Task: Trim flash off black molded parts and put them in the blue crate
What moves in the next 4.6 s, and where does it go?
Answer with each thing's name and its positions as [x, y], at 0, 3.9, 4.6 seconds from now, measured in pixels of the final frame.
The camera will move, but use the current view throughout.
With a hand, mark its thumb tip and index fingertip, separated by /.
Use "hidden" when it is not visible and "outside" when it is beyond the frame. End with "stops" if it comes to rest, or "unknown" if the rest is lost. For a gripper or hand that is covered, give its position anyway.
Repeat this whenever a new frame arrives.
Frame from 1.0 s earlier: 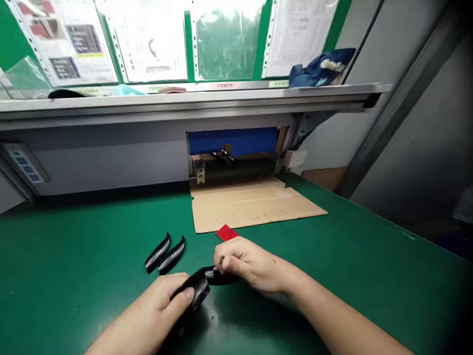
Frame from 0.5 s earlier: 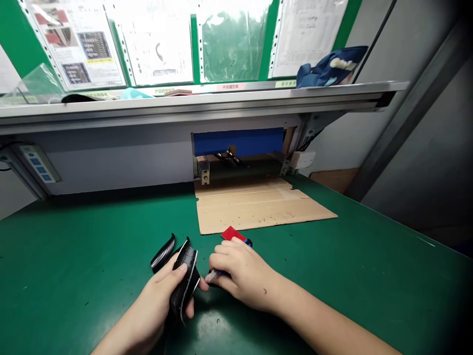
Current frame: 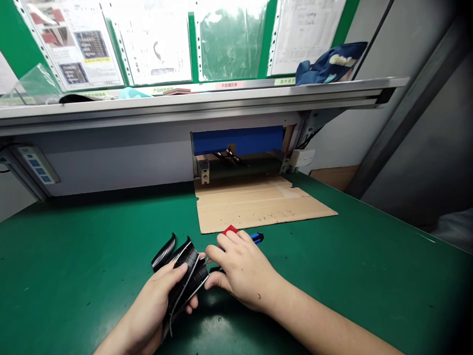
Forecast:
black curved molded part: hidden [251, 277] [193, 259]
left hand: [189, 260]/[200, 255] [253, 280]/[242, 261] [192, 267]/[189, 244]
right hand: [199, 286]/[211, 257] outside [233, 271]/[219, 252]

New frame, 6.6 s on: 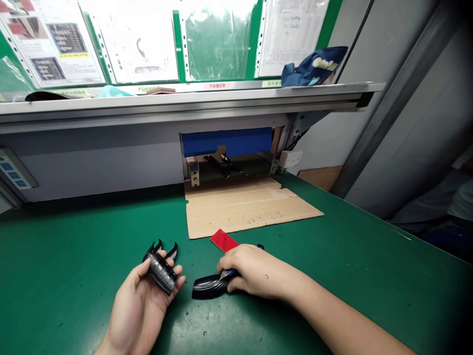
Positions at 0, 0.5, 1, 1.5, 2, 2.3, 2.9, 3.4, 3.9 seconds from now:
blue craft knife: [235, 268] [231, 271] [230, 262] [237, 258] [235, 263] [238, 259] [218, 268] [220, 274] [222, 280]
black curved molded part: [162, 271] [189, 291] [154, 289] [158, 295] [158, 294] [160, 295] [169, 303] [170, 301] [177, 281]
black curved molded part: [211, 286] [205, 293] [176, 270] [177, 278] [178, 275] [177, 276] [178, 275] [178, 273] [184, 258]
left hand: [153, 258]/[164, 251] [213, 308]/[214, 287] [176, 278]/[176, 251] [175, 287]/[176, 256] [176, 285]/[177, 257] [176, 285]/[175, 255] [173, 280]/[175, 254] [173, 277]/[174, 253] [169, 258]/[184, 251]
right hand: [230, 287]/[225, 279] [214, 273]/[206, 274] [207, 296]/[204, 270] [212, 306]/[210, 273] [213, 297]/[216, 283] [216, 299]/[214, 274] [216, 291]/[205, 274] [214, 283]/[225, 290] [200, 280]/[204, 283]

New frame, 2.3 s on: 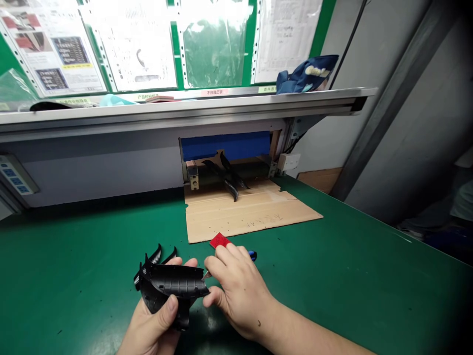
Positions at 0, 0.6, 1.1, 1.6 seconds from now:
blue craft knife: [235, 263] [216, 273] [218, 279] [220, 284]
black curved molded part: [158, 301] [167, 309] [168, 306] [175, 286]
black curved molded part: [176, 281] [178, 280] [178, 277] [182, 263]
left hand: [173, 290]/[174, 260] [172, 285]/[174, 259] [172, 282]/[172, 258] [168, 263]/[182, 256]
right hand: [213, 304]/[212, 278] [212, 296]/[203, 279] [211, 288]/[223, 295] [198, 285]/[202, 288]

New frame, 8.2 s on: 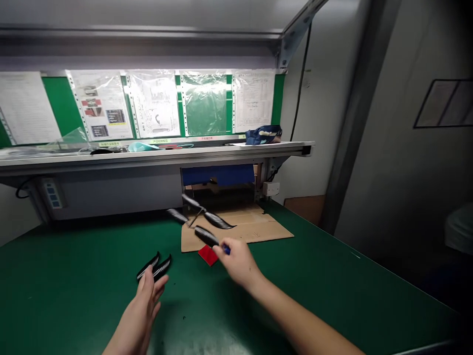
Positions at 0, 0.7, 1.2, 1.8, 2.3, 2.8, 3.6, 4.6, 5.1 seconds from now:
blue craft knife: [225, 248] [251, 267] stops
red square pad: [208, 254] [208, 254] [208, 254] [203, 253] [180, 256] [171, 269] [170, 272] [180, 265] [180, 265]
black runner with molded parts: [198, 219] [34, 292] [43, 289] [55, 286] [147, 263] [152, 277] [152, 279] [152, 277] [172, 288]
left hand: [146, 264]/[152, 264] [57, 279]/[67, 263] unknown
right hand: [217, 246]/[221, 255] [198, 290]/[197, 264] outside/[113, 339] [199, 258]/[200, 250] [181, 259]/[174, 243] [172, 274]/[162, 262] [176, 272]/[163, 261] [192, 251]/[184, 249] [178, 299]/[181, 288]

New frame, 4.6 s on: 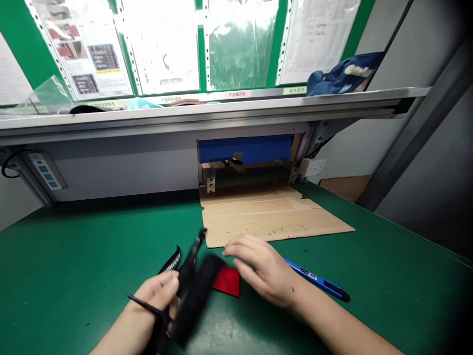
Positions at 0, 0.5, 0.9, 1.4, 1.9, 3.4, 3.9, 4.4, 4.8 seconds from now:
blue craft knife: [314, 278] [314, 278] [314, 278] [314, 278] [314, 278] [314, 278] [314, 278] [314, 278] [278, 257]
black runner with molded parts: [177, 301] [209, 318] [202, 298] [194, 273] [176, 270] [170, 305] outside hidden hidden
pair of black molded shells: hidden hidden hidden hidden hidden [207, 323] [198, 325] [188, 327] [182, 313]
black curved molded part: hidden hidden hidden hidden [216, 318] hidden [202, 309] stops
black curved molded part: hidden hidden hidden hidden [213, 331] hidden hidden hidden outside
left hand: [178, 283]/[190, 292] [205, 305]/[191, 331] unknown
right hand: [238, 266]/[224, 260] [215, 326]/[219, 312] outside [214, 286]/[213, 264] outside/[214, 317] [198, 332]/[193, 308] unknown

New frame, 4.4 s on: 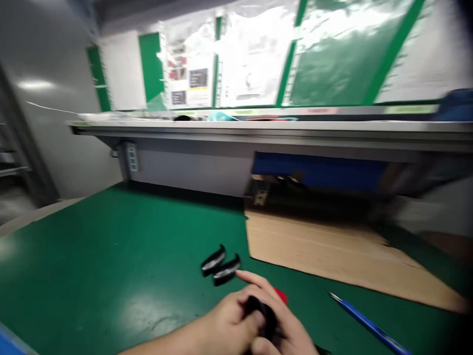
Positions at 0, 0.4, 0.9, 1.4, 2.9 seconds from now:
blue craft knife: [370, 324] [350, 305] [287, 286] [308, 294] [305, 295]
pair of black molded shells: [260, 318] [240, 306] [253, 324] [255, 328] [244, 321]
left hand: [267, 310]/[282, 306] [239, 269]/[245, 263] [262, 293]/[274, 320] [265, 307]/[266, 337] [252, 288]/[248, 287]

